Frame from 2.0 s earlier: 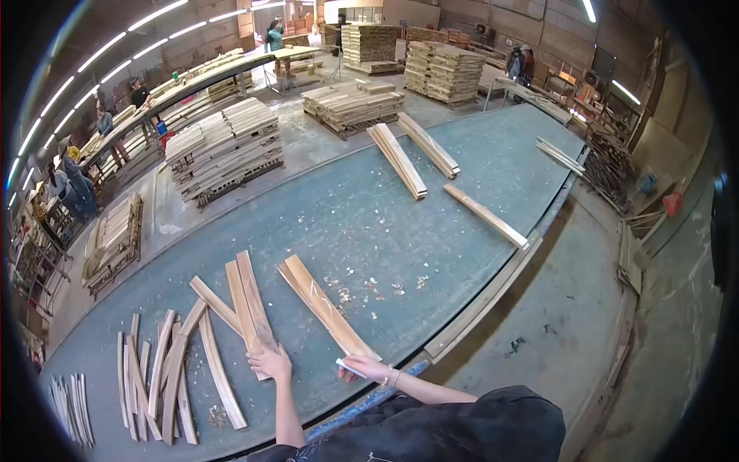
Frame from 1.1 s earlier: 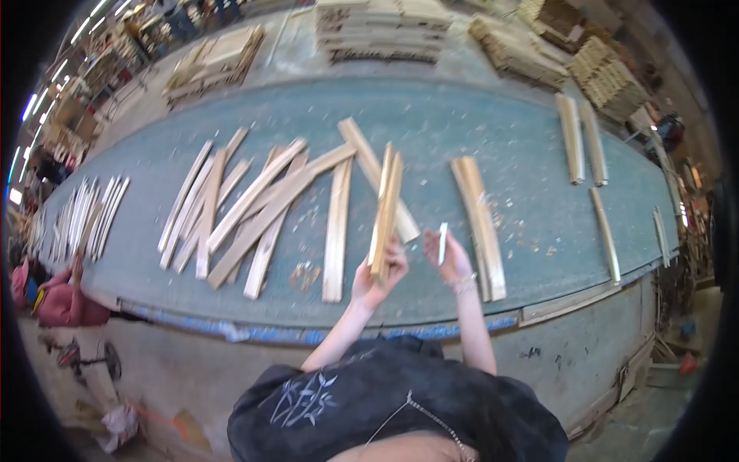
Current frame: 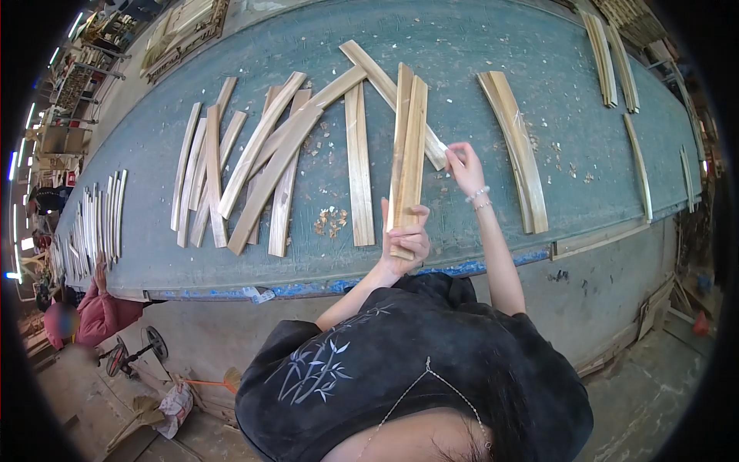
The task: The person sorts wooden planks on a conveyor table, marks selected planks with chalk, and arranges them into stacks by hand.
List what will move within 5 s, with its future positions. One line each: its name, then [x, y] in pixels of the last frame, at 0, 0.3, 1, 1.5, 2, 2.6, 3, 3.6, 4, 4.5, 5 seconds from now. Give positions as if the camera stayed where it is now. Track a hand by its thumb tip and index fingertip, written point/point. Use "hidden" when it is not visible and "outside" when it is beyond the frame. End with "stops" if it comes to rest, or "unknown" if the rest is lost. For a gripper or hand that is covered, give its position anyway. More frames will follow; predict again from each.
white chalk stick: [448, 157] [427, 140] [508, 185] [514, 176] [542, 171] [566, 164] [525, 158] [526, 140] [527, 142] [540, 168] [512, 171]
wooden plank with a large dark knot: [400, 150] [399, 147] [400, 152] [407, 149] [407, 149] [407, 149] [407, 149] [407, 149] [407, 149] [409, 132] [412, 157]
yellowish wooden plank: [412, 167] [410, 167] [426, 172] [477, 178] [515, 153] [527, 151] [510, 141] stops
tan plank with chalk squiggle: [522, 150] [522, 150] [522, 150] [517, 150] [533, 159] [556, 148] [520, 136] [519, 139] [517, 137] [521, 145] [528, 148]
pale wooden plank: [359, 164] [359, 164] [359, 164] [359, 164] [359, 164] [359, 164] [359, 164] [359, 164] [362, 159] [404, 160] [396, 170]
left hand: [390, 200]/[418, 208] [384, 200]/[404, 214] [400, 236]/[440, 230] [497, 245]/[500, 232] [538, 221]/[540, 211] [541, 220]/[530, 237] [518, 201]/[506, 199] [452, 190]/[438, 179] [382, 212]/[361, 212] [444, 196]/[408, 188] [429, 208]/[407, 190]
right hand: [447, 151]/[449, 151] [426, 142]/[431, 140] [512, 179]/[501, 175] [514, 179]/[516, 178] [539, 172]/[533, 174] [569, 166]/[562, 170] [531, 162]/[531, 161] [530, 142]/[525, 147] [531, 147]/[527, 149] [542, 174]/[541, 173] [514, 178]/[509, 178]

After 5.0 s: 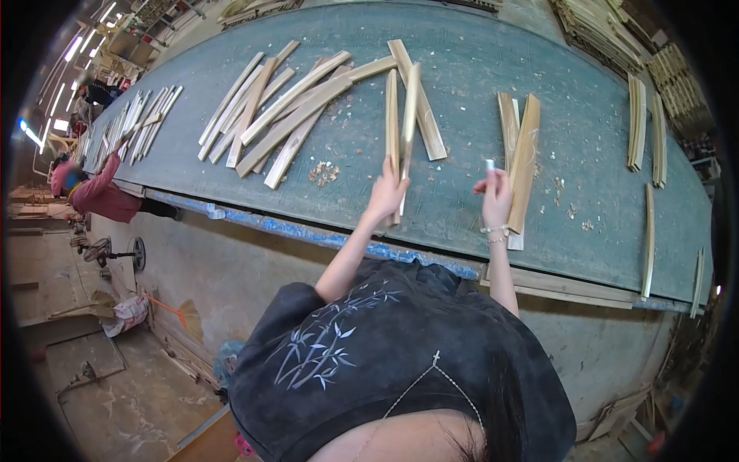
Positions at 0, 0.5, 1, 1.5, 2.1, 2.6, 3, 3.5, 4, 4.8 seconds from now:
white chalk stick: [491, 167] [458, 187] [427, 207] [397, 225] [399, 152] [410, 175] [352, 158] [401, 175] [372, 151] [390, 170]
wooden plank with a large dark knot: [409, 139] [374, 166] [383, 154] [380, 157] [378, 157] [358, 151] [358, 151] [358, 151] [358, 151] hidden
pale wooden plank: [393, 147] [372, 180] [378, 164] [377, 163] [377, 164] [364, 170] [345, 179] [339, 171] [354, 172] [360, 170]
light wooden plank: [419, 99] [416, 97] [410, 132] [390, 159] [388, 163] stops
left hand: [405, 180]/[392, 160] [371, 204]/[378, 194] [387, 197]/[370, 176] [382, 204]/[369, 182] [379, 206]/[369, 186] [358, 204]/[347, 189] [335, 200]/[340, 194] [330, 193]/[334, 188] [338, 189]/[351, 195] [352, 203]/[352, 188]
right hand: [491, 173]/[488, 174] [422, 150]/[449, 144] [421, 173]/[412, 191] [385, 224]/[396, 223] [399, 154]/[401, 152] [408, 178]/[409, 176] [355, 163]/[355, 157] [401, 175]/[396, 172] [371, 154]/[372, 151] [377, 172]/[380, 163]

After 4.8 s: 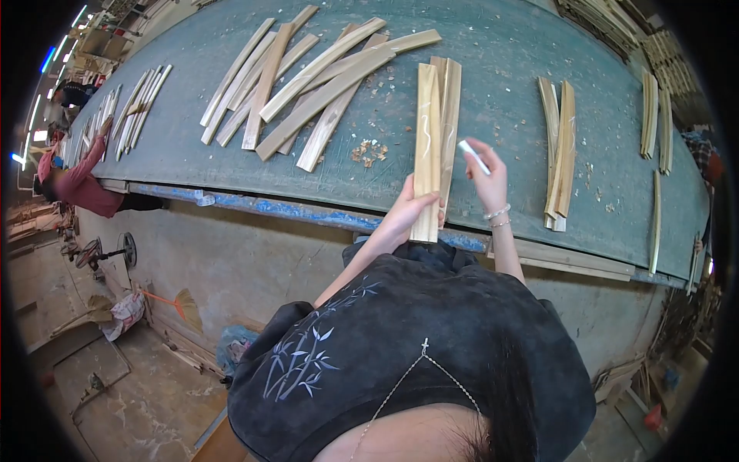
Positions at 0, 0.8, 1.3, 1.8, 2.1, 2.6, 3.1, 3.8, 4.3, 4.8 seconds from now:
white chalk stick: [473, 157] [459, 151] [549, 154] [557, 165] [583, 172] [574, 171] [587, 171] [581, 170] [592, 175] [566, 161]
yellowish wooden plank: [551, 146] [551, 146] [551, 146] [565, 154] [579, 173] [573, 167] [583, 167] [561, 148] stops
tan plank with chalk squiggle: [566, 148] [566, 148] [566, 149] [568, 154] [582, 161] [577, 160] [589, 167] [569, 157] [580, 175] [547, 149]
pale wooden plank: [427, 152] [449, 143] [533, 145] [565, 152] [568, 152] [566, 152] [561, 149] hidden hidden hidden
light wooden plank: [447, 141] [438, 129] [521, 137] [553, 149] [557, 150] [555, 150] [550, 149] hidden hidden hidden
left hand: [438, 193]/[429, 174] [453, 191]/[439, 169] [531, 196]/[520, 175] [567, 194]/[557, 177] [569, 191]/[558, 177] [566, 192]/[539, 184] [560, 180]/[543, 174] [554, 169]/[544, 166] [555, 177]/[545, 161] [554, 211]/[548, 207]
right hand: [461, 159]/[460, 148] [463, 153]/[452, 156] [550, 157]/[555, 161] [559, 168]/[556, 169] [586, 176]/[578, 176] [575, 173]/[571, 174] [589, 173]/[582, 175] [586, 164]/[576, 163] [593, 175]/[585, 177] [571, 166]/[561, 164]

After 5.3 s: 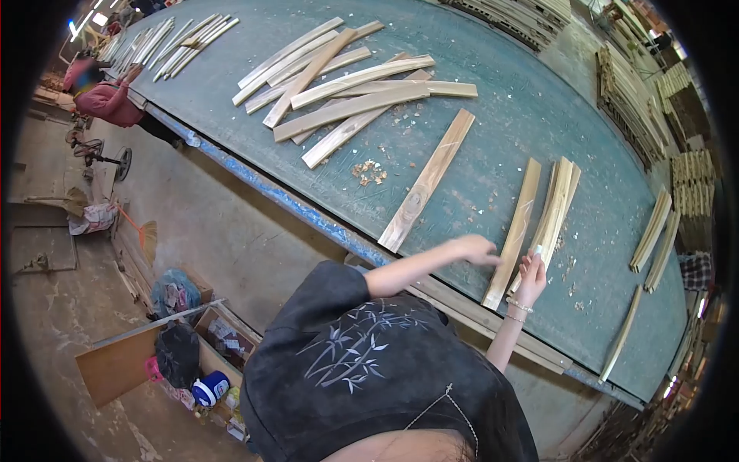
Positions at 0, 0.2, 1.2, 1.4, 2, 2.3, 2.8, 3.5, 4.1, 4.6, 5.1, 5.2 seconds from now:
white chalk stick: [538, 252] [500, 233] [417, 194] [427, 191] [507, 300] [539, 325] [548, 282] [450, 206] [419, 199] [413, 193] [398, 122] [387, 132]
grey-brown wooden plank: [350, 110] [350, 110] [359, 124] [380, 153] [510, 226] [525, 231] [520, 227] stops
cream wooden plank: [361, 79] [361, 79] [361, 79] [361, 79] [361, 79] [361, 79] [361, 79] [365, 73] [344, 75] [363, 83] [374, 143] [374, 143]
left hand: [498, 264]/[491, 252] [360, 149]/[353, 132] [323, 166]/[321, 168] [347, 176]/[348, 184] [498, 257]/[499, 260] [519, 263]/[515, 266] [462, 226]/[458, 218] [339, 93]/[335, 64] [300, 72]/[313, 91] [331, 91]/[340, 108] [328, 148]/[341, 175] [327, 147]/[341, 175]
right hand: [539, 255]/[530, 252] [502, 237]/[494, 235] [419, 192]/[411, 196] [426, 192]/[424, 195] [507, 304]/[502, 296] [539, 328]/[532, 323] [547, 284]/[542, 280] [450, 211]/[446, 213] [424, 196]/[412, 200] [414, 193]/[408, 198] [395, 121]/[402, 122] [385, 132]/[390, 133]

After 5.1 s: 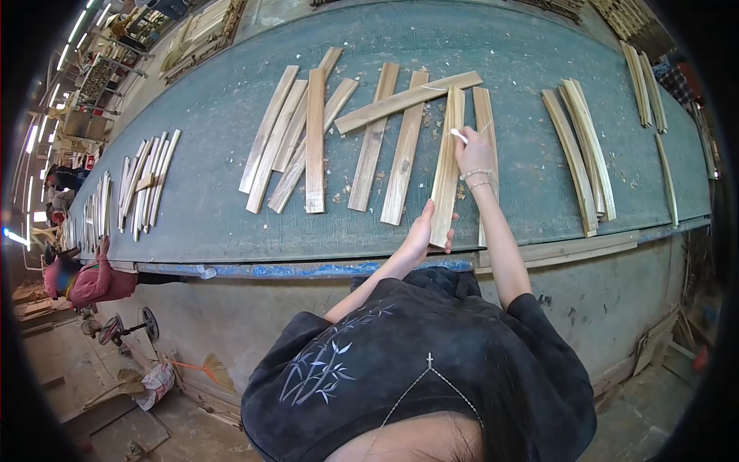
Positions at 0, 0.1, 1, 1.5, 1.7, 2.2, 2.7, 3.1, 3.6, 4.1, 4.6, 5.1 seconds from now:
white chalk stick: [460, 136] [461, 152] [610, 214] [630, 225] [620, 214] [549, 184] [479, 187] [483, 194] [525, 182] [538, 195] [509, 185] [447, 179]
wooden plank with a large dark knot: [486, 156] [486, 156] [486, 156] [486, 156] [486, 156] [486, 156] [473, 162] [470, 169] [479, 100] [469, 36] stops
cream wooden plank: [447, 167] [447, 167] [543, 158] [568, 164] [571, 162] stops
brownish plank with chalk mark: [408, 99] [408, 99] [408, 99] [408, 99] [408, 99] [409, 100] [416, 129] [462, 169] [467, 101] [447, 41] stops
wooden plank with small knot: [405, 148] [405, 148] [405, 148] [405, 148] [405, 148] [405, 148] [405, 148] [405, 148] [405, 148] [408, 143] [408, 143] [430, 159]
left hand: [429, 200]/[456, 216] [429, 200]/[455, 216] [563, 197]/[559, 197] [597, 206]/[587, 211] [593, 211]/[581, 221] [387, 124]/[373, 106] [402, 145]/[424, 154] [462, 208]/[459, 211] [485, 148]/[476, 134] [435, 108]/[419, 100] [409, 181]/[433, 187] [442, 212]/[451, 220]
right hand: [457, 137]/[461, 134] [460, 153]/[464, 151] [614, 216]/[610, 212] [632, 229]/[629, 225] [622, 218]/[619, 215] [553, 185]/[546, 185] [484, 179]/[475, 181] [488, 184]/[480, 184] [532, 175]/[524, 178] [544, 189]/[537, 189] [515, 177]/[504, 181] [448, 169]/[444, 177]

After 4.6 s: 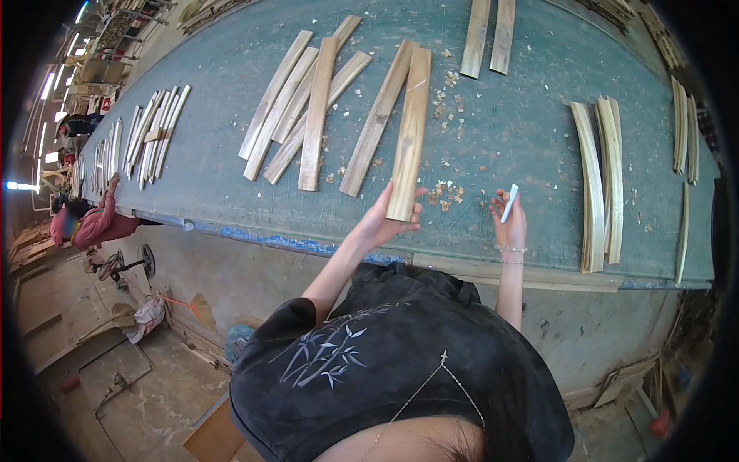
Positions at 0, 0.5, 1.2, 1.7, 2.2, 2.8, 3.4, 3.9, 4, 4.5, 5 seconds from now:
white chalk stick: [509, 203] [441, 187] [431, 125] [505, 211] [572, 209] [550, 203] [613, 269] [609, 299] [606, 299] [584, 246] [430, 188]
wooden plank with small knot: [410, 135] [429, 158] [412, 168] [416, 165] [527, 222] [535, 227] [571, 204] [592, 191] stops
brown wooden plank: [378, 119] [378, 119] [378, 119] [378, 119] [378, 119] [378, 119] [378, 119] [378, 119] [378, 119] [379, 115] [375, 163]
left hand: [396, 184]/[423, 192] [423, 225]/[434, 232] [393, 225]/[419, 239] [416, 218]/[421, 216] [508, 266]/[517, 272] [517, 262]/[538, 276] [573, 262]/[567, 264] [600, 244]/[589, 242] [597, 250]/[580, 261] [378, 172]/[358, 155] [338, 209]/[389, 213]
right hand: [518, 196]/[505, 199] [445, 175]/[437, 184] [425, 119]/[434, 121] [508, 216]/[505, 216] [570, 207]/[569, 201] [550, 203]/[552, 204] [614, 275]/[612, 269] [609, 306]/[608, 300] [606, 306]/[605, 299] [587, 254]/[583, 241] [431, 191]/[428, 185]

